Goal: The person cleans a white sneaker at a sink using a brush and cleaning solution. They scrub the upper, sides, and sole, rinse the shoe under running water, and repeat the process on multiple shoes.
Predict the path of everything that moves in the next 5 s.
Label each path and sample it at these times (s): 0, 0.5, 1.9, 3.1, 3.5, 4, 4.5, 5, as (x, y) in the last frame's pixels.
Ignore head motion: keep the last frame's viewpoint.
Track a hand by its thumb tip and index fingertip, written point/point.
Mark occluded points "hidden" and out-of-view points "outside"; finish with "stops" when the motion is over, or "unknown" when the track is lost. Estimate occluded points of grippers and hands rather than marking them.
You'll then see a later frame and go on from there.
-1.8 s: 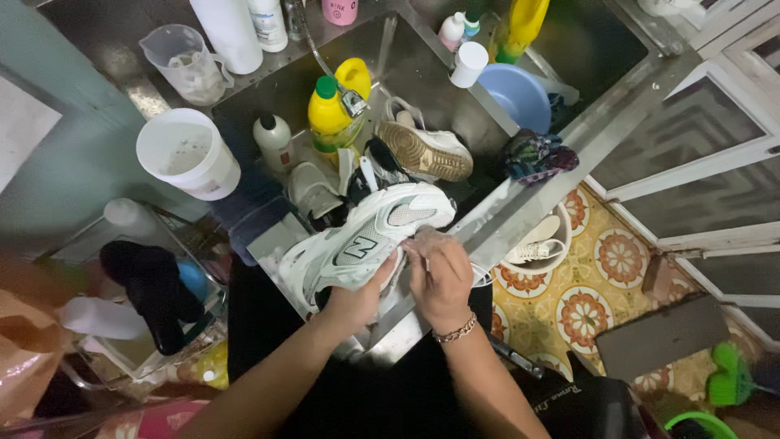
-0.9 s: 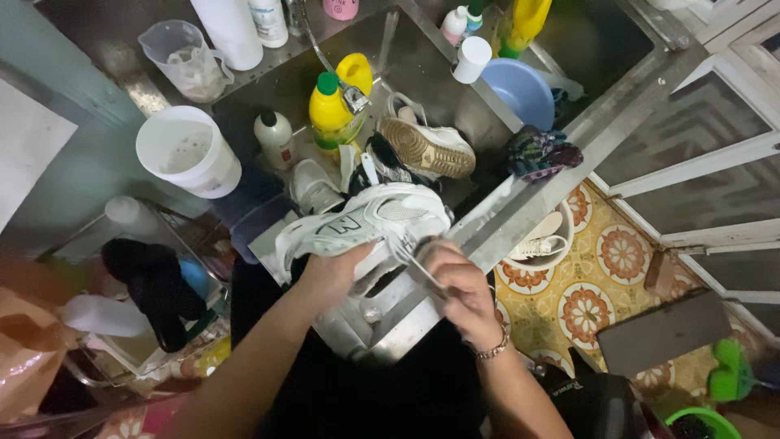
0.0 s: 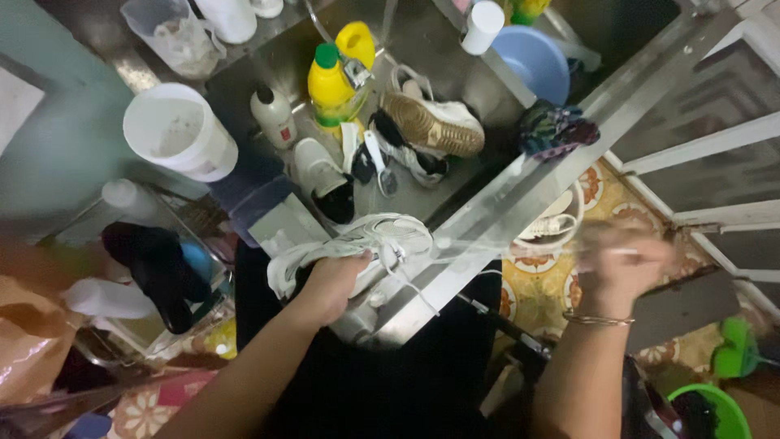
white New Balance sneaker: (351, 251) (335, 258) (331, 255) (318, 243) (320, 245) (333, 226) (363, 161) (370, 146)
white shoelace: (487, 249) (394, 258) (472, 259) (451, 276) (435, 228) (551, 224) (752, 277) (484, 252)
left hand: (365, 252)/(369, 254) (368, 260)/(372, 251) (370, 274)/(364, 260) (353, 250)/(351, 235) (353, 257)/(352, 244) (358, 247)/(361, 231) (397, 164)/(400, 165) (443, 250)/(442, 259)
right hand: (605, 232)/(614, 251) (394, 261)/(401, 250) (672, 227)/(684, 229) (484, 296)/(486, 286) (395, 256)/(408, 235) (693, 227)/(662, 240) outside (586, 254)/(558, 265)

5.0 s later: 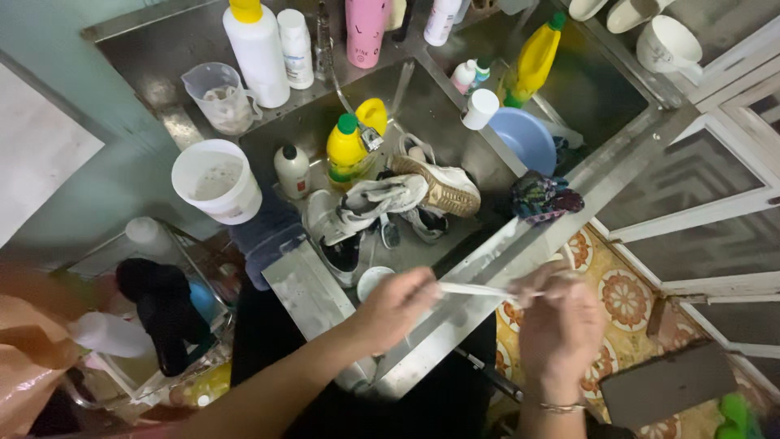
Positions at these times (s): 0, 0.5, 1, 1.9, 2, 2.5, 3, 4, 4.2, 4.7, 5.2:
white shoelace: (478, 290) (391, 273) (381, 277) (296, 161) (287, 148) (242, 88) (212, 98) stops
white New Balance sneaker: (425, 219) (425, 219) (425, 219) (425, 219) (425, 219) (425, 219) (422, 212) (350, 272) (345, 289) (352, 300) (349, 303)
white shoelace: hidden hidden hidden hidden hidden hidden hidden (345, 270) (345, 270) (351, 296) (357, 311)
left hand: (440, 286)/(439, 295) (400, 265)/(397, 243) (370, 252)/(396, 230) (304, 169)/(316, 182) (256, 111)/(259, 85) (242, 83)/(234, 62) (350, 277)/(348, 266) (348, 304)/(339, 249) (334, 317)/(333, 274) (334, 324)/(336, 307) (353, 304)/(350, 317)
right hand: (564, 291)/(541, 301) (429, 276)/(400, 248) (370, 274)/(372, 228) (387, 271)/(408, 222) (405, 267)/(425, 222) (437, 249)/(441, 233) (431, 223)/(440, 215) (352, 358)/(355, 334) (361, 335)/(362, 312) (378, 323)/(382, 303) (355, 336)/(364, 306)

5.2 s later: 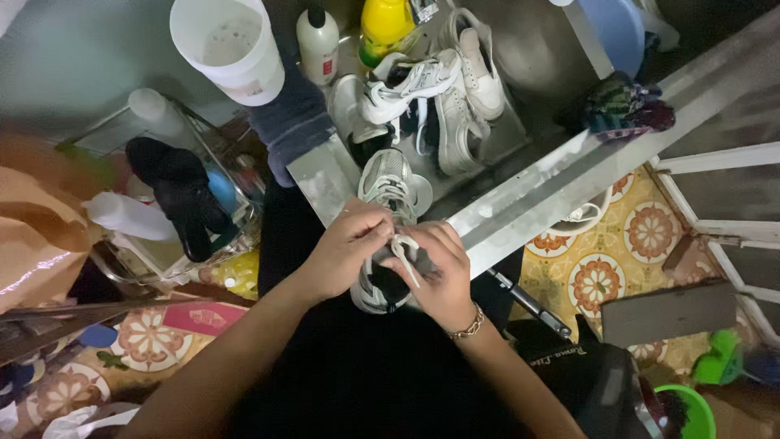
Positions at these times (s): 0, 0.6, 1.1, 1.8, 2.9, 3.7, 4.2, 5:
white New Balance sneaker: (385, 226) (384, 229) (386, 233) (387, 232) (374, 232) (483, 90) (497, 86) (484, 118)
white shoelace: (397, 238) (396, 219) (404, 227) (391, 227) (396, 224) (489, 143) (498, 145) (510, 153)
left hand: (390, 228)/(384, 241) (401, 228)/(398, 236) (400, 237)/(391, 249) (370, 267)/(362, 276) (401, 275)/(401, 260) (422, 89)/(461, 103) (437, 83)/(500, 87) (419, 130)/(465, 125)
right hand: (388, 262)/(404, 232) (397, 247)/(407, 228) (446, 218)/(445, 215) (407, 243)/(403, 227) (406, 269)/(403, 271) (498, 189)/(509, 200) (526, 167)/(528, 199) (494, 174)/(515, 153)

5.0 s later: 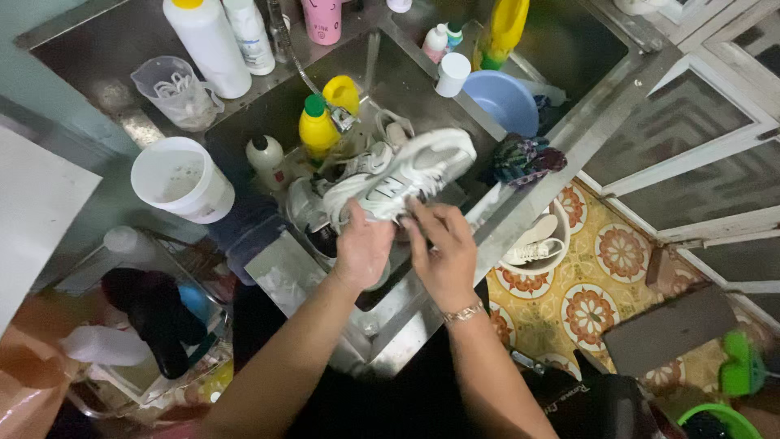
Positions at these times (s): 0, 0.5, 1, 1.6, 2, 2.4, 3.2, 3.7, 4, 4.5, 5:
white New Balance sneaker: (396, 183) (407, 211) (401, 213) (386, 210) (389, 201) (384, 203) (383, 211) (384, 208) (365, 189) (360, 169) (405, 209)
white shoelace: (408, 205) (407, 241) (405, 239) (423, 254) (388, 244) (388, 244) (392, 245) (400, 230) (395, 226) (408, 222) (407, 224)
left hand: (349, 204)/(388, 191) (363, 213)/(398, 217) (397, 257)/(405, 232) (381, 237)/(387, 235) (384, 241)/(388, 247) (384, 236)/(390, 233) (379, 235)/(382, 232) (391, 233)/(393, 232) (367, 217)/(364, 209) (339, 204)/(342, 200) (389, 237)/(402, 227)
right hand: (408, 224)/(415, 204) (414, 250)/(417, 246) (432, 252)/(425, 264) (537, 259)/(521, 290) (392, 244)/(401, 226) (391, 236)/(400, 245) (384, 260)/(409, 265) (413, 231)/(427, 250) (433, 238)/(435, 247) (466, 237)/(482, 261) (408, 229)/(412, 220)

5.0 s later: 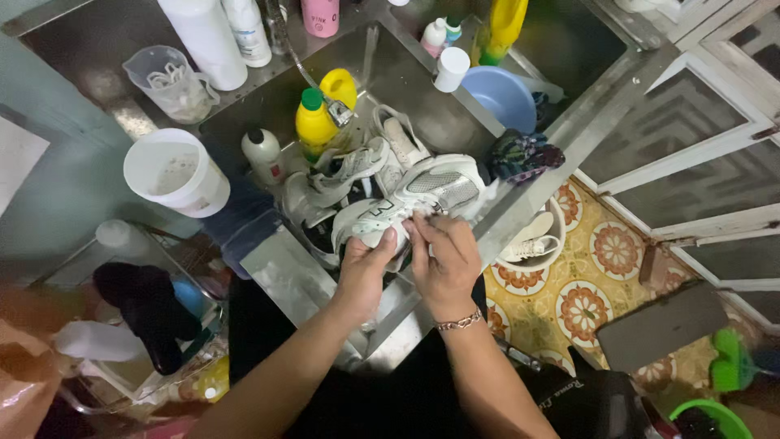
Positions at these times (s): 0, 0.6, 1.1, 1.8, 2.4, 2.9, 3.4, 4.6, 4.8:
white New Balance sneaker: (408, 205) (383, 217) (396, 247) (377, 230) (387, 254) (381, 236) (381, 237) (387, 223) (381, 231)
white shoelace: (411, 221) (403, 249) (448, 245) (402, 258) (436, 246) (389, 240) (394, 244) (438, 246) (428, 256)
left hand: (392, 233)/(405, 223) (376, 242)/(381, 234) (388, 267)/(390, 241) (379, 259)/(378, 236) (386, 278)/(374, 236) (374, 249)/(373, 243) (381, 253)/(384, 245) (389, 248)/(394, 232) (379, 247)/(384, 233)
right hand: (412, 226)/(417, 217) (427, 270)/(425, 277) (505, 213)/(514, 195) (394, 253)/(398, 255) (501, 246)/(506, 247) (399, 245)/(407, 232) (398, 247)/(403, 248) (440, 238)/(455, 249) (429, 252)/(441, 263)

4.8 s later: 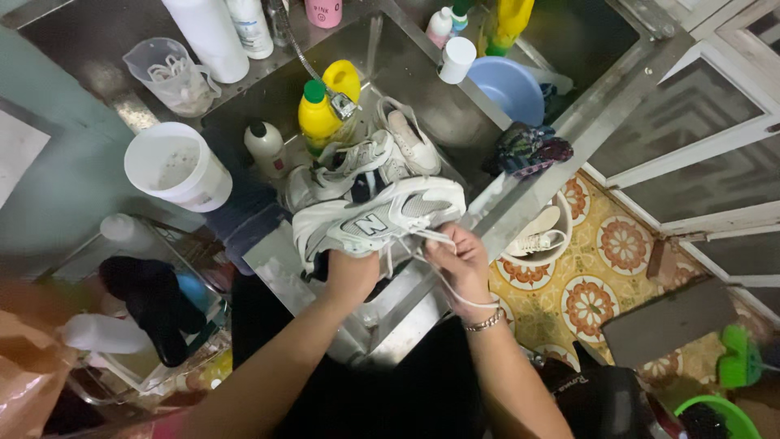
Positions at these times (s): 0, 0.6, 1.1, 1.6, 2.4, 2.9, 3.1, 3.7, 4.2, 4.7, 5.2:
white New Balance sneaker: (379, 221) (371, 216) (351, 215) (361, 241) (384, 266) (401, 266) (408, 273) (391, 271) (397, 277) (401, 250) (350, 208)
white shoelace: (427, 246) (438, 233) (447, 244) (395, 232) (413, 272) (428, 279) (443, 278) (551, 314) (446, 334) (449, 346) (587, 311)
left hand: (377, 237)/(381, 223) (375, 240)/(376, 227) (355, 231)/(355, 221) (370, 247)/(374, 241) (404, 270)/(415, 269) (395, 259)/(407, 263) (403, 261)/(418, 265) (408, 281)/(412, 280) (413, 295)/(414, 282) (410, 263)/(411, 251) (353, 211)/(343, 210)
right hand: (427, 242)/(439, 253) (497, 217)/(484, 252) (506, 220)/(501, 237) (400, 248)/(405, 228) (421, 272)/(428, 266) (449, 300)/(445, 308) (468, 339)/(459, 315) (728, 221)/outside (438, 287)/(438, 279) (461, 296)/(450, 296) (753, 348)/(756, 352)

